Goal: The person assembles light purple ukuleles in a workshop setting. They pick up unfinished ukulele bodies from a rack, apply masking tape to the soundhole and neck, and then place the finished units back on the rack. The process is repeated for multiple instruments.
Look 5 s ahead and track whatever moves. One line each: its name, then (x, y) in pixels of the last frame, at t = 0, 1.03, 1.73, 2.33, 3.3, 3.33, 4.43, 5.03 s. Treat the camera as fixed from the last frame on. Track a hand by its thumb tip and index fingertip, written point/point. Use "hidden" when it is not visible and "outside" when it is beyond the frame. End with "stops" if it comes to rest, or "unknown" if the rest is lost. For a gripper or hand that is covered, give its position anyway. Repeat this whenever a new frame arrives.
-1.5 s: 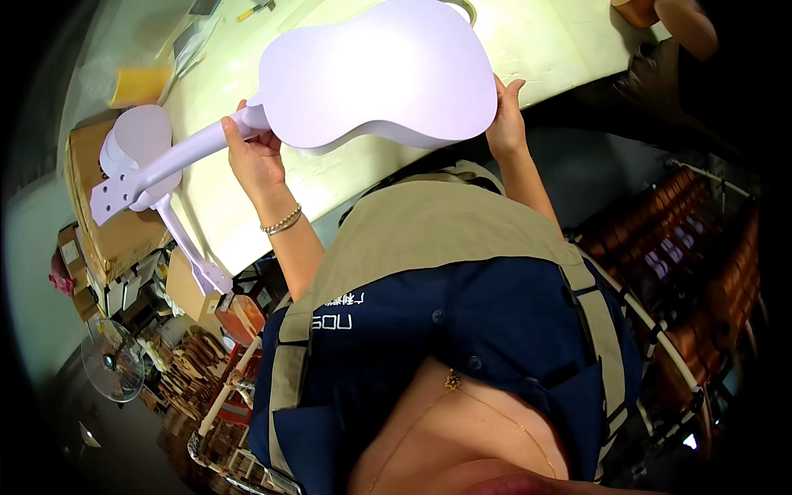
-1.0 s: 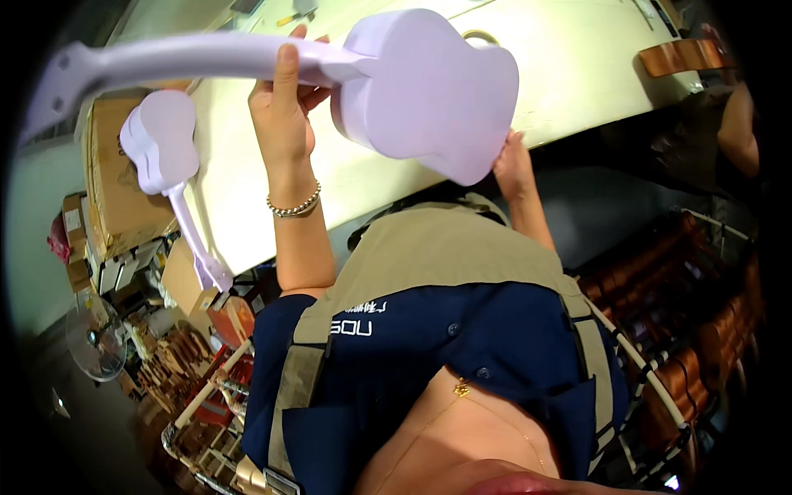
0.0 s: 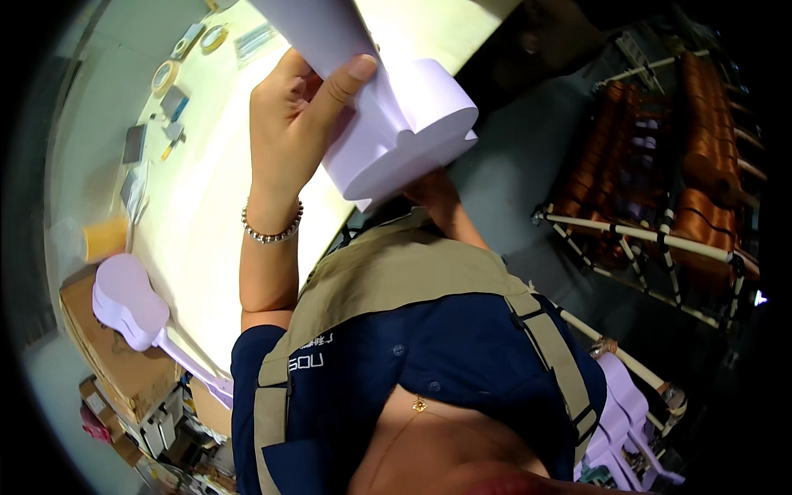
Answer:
light purple ukulele: (384, 111) (377, 132) (352, 123) (332, 146) (208, 230) (206, 230) (252, 358) (309, 487)
left hand: (355, 63)/(354, 51) (249, 148)/(276, 110) (198, 173)/(201, 139) (196, 189)/(198, 168) (128, 242)/(119, 245) (129, 244)/(120, 247) (209, 455)/(204, 454) outside
right hand: (422, 169)/(420, 159) (486, 152)/(464, 136) (471, 120)/(438, 117) (450, 165)/(429, 167) (386, 129)/(360, 157) (385, 128)/(359, 156) (321, 135)/(319, 169) (284, 209)/(293, 223)

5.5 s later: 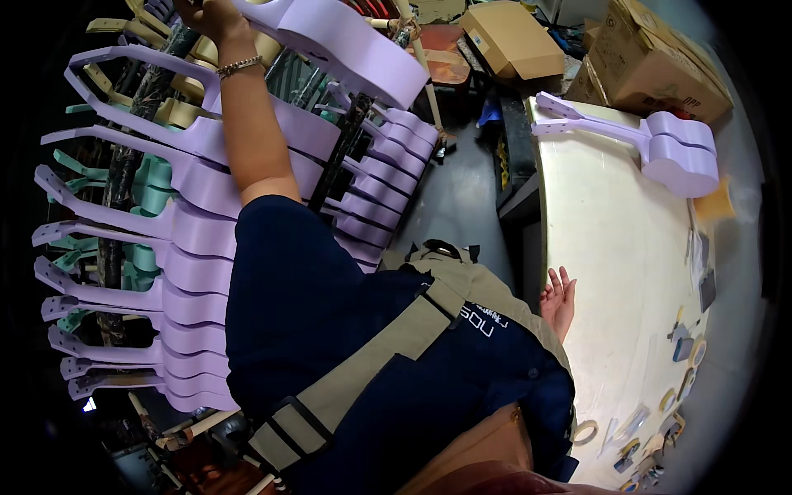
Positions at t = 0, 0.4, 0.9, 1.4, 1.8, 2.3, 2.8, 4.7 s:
light purple ukulele: (328, 40) (290, 65) (290, 79) stops
pair of light purple ukuleles: (662, 148) (662, 148) (662, 148) (661, 150) (653, 132) (478, 29) (330, 8) (319, 35)
left hand: outside (213, 8)/(190, 7) (222, 14)/(181, 14) (599, 111)/(606, 126) (592, 69)/(594, 77) outside outside unknown
right hand: (576, 281)/(561, 268) (571, 275)/(556, 266) (568, 284)/(554, 274) (554, 349)/(555, 340) (552, 343)/(548, 334) (571, 292)/(562, 285) (568, 276)/(562, 270) unknown

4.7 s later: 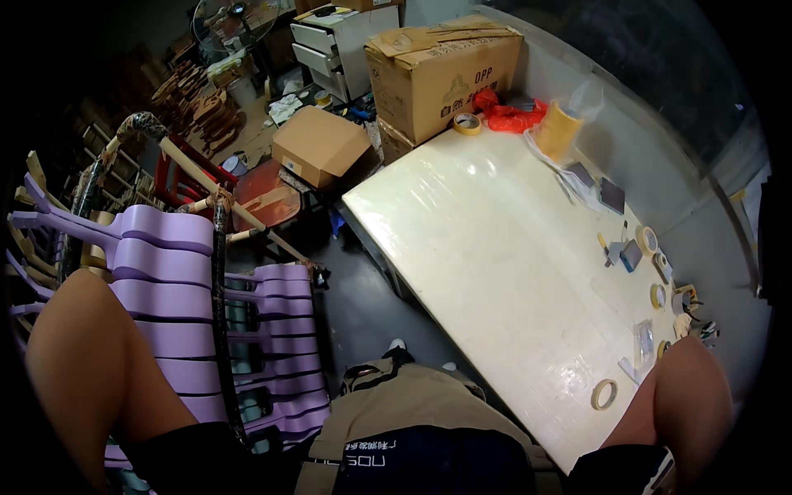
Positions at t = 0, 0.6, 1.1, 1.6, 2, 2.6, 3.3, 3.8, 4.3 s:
light purple ukulele: (277, 272) (277, 272) (277, 272) (277, 272) (277, 270) (286, 254) (478, 323) (516, 340) (512, 333)

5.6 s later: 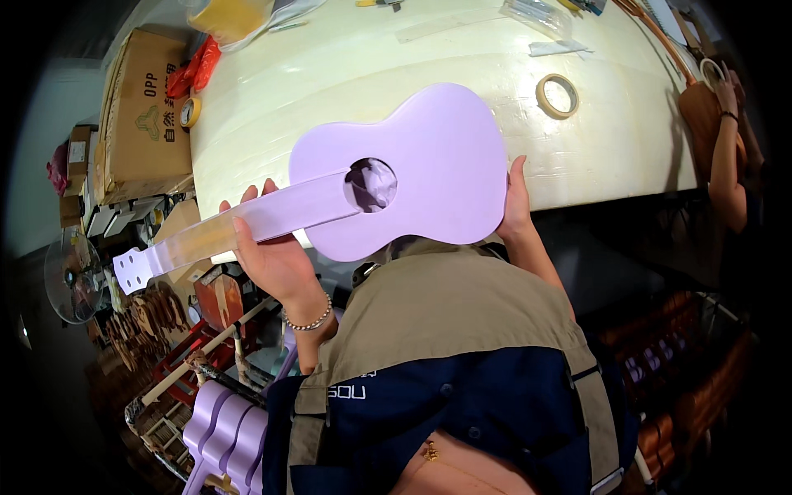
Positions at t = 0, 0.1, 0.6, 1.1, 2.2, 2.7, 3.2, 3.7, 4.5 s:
light purple ukulele: (368, 186) (361, 185) (355, 180) (374, 178) (395, 180) (395, 180) (401, 181) (407, 182) (436, 194)
left hand: (234, 222)/(226, 201) (232, 220)/(226, 199) (230, 212)/(230, 194) (241, 210)/(232, 187) (251, 206)/(242, 176) unknown
right hand: (521, 156)/(473, 151) (521, 156)/(472, 151) (527, 153)/(473, 153) (538, 157)/(485, 155) (550, 173)/(498, 159) (544, 173)/(494, 165) (545, 180)/(497, 172) (546, 185)/(501, 173) (546, 193)/(561, 174)

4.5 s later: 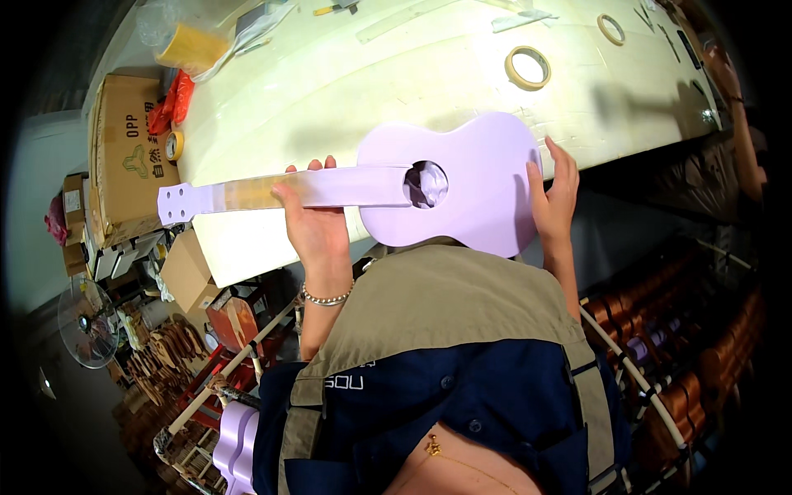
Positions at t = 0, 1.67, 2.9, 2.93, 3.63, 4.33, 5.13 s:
light purple ukulele: (418, 186) (426, 169) (414, 154) (414, 154) (414, 154) (421, 161) (439, 176)
roll of masking tape: (527, 68) (526, 68) (447, 160) (447, 161) (527, 51) stops
left hand: (273, 186)/(295, 168) (316, 151)/(333, 142) (418, 196)/(409, 199) (419, 194)/(411, 199) (386, 135)/(380, 139) (311, 143)/(289, 156) (290, 160)/(292, 143)
right hand: (530, 166)/(542, 144) (533, 91)/(534, 81) (443, 193)/(438, 185) (444, 191)/(440, 185) (521, 68)/(548, 36) (552, 161)/(547, 148) (572, 182)/(530, 168)

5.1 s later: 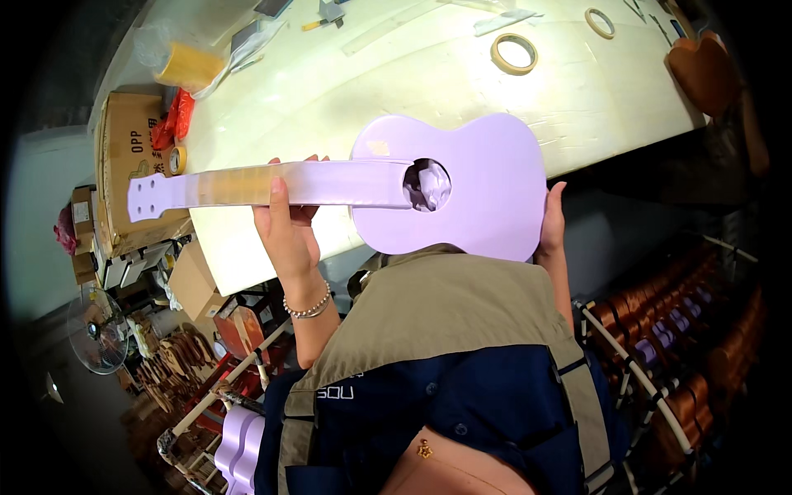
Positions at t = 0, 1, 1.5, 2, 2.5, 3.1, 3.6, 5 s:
light purple ukulele: (415, 186) (383, 146) (338, 157) (312, 200) (279, 209) (293, 203) (310, 214) (315, 178)
left hand: (272, 177)/(277, 159) (336, 194)/(292, 110) (222, 202)/(224, 157) (229, 230)/(231, 215) (223, 253)/(230, 239) (222, 250)/(220, 230) (224, 226)/(219, 213) (231, 185)/(243, 165)
right hand: (563, 182)/(519, 170) (465, 209)/(473, 166) (485, 193)/(508, 139) (463, 199)/(486, 118) (392, 230)/(388, 105) (439, 181)/(423, 116) (428, 192)/(445, 108) (495, 145)/(466, 133)

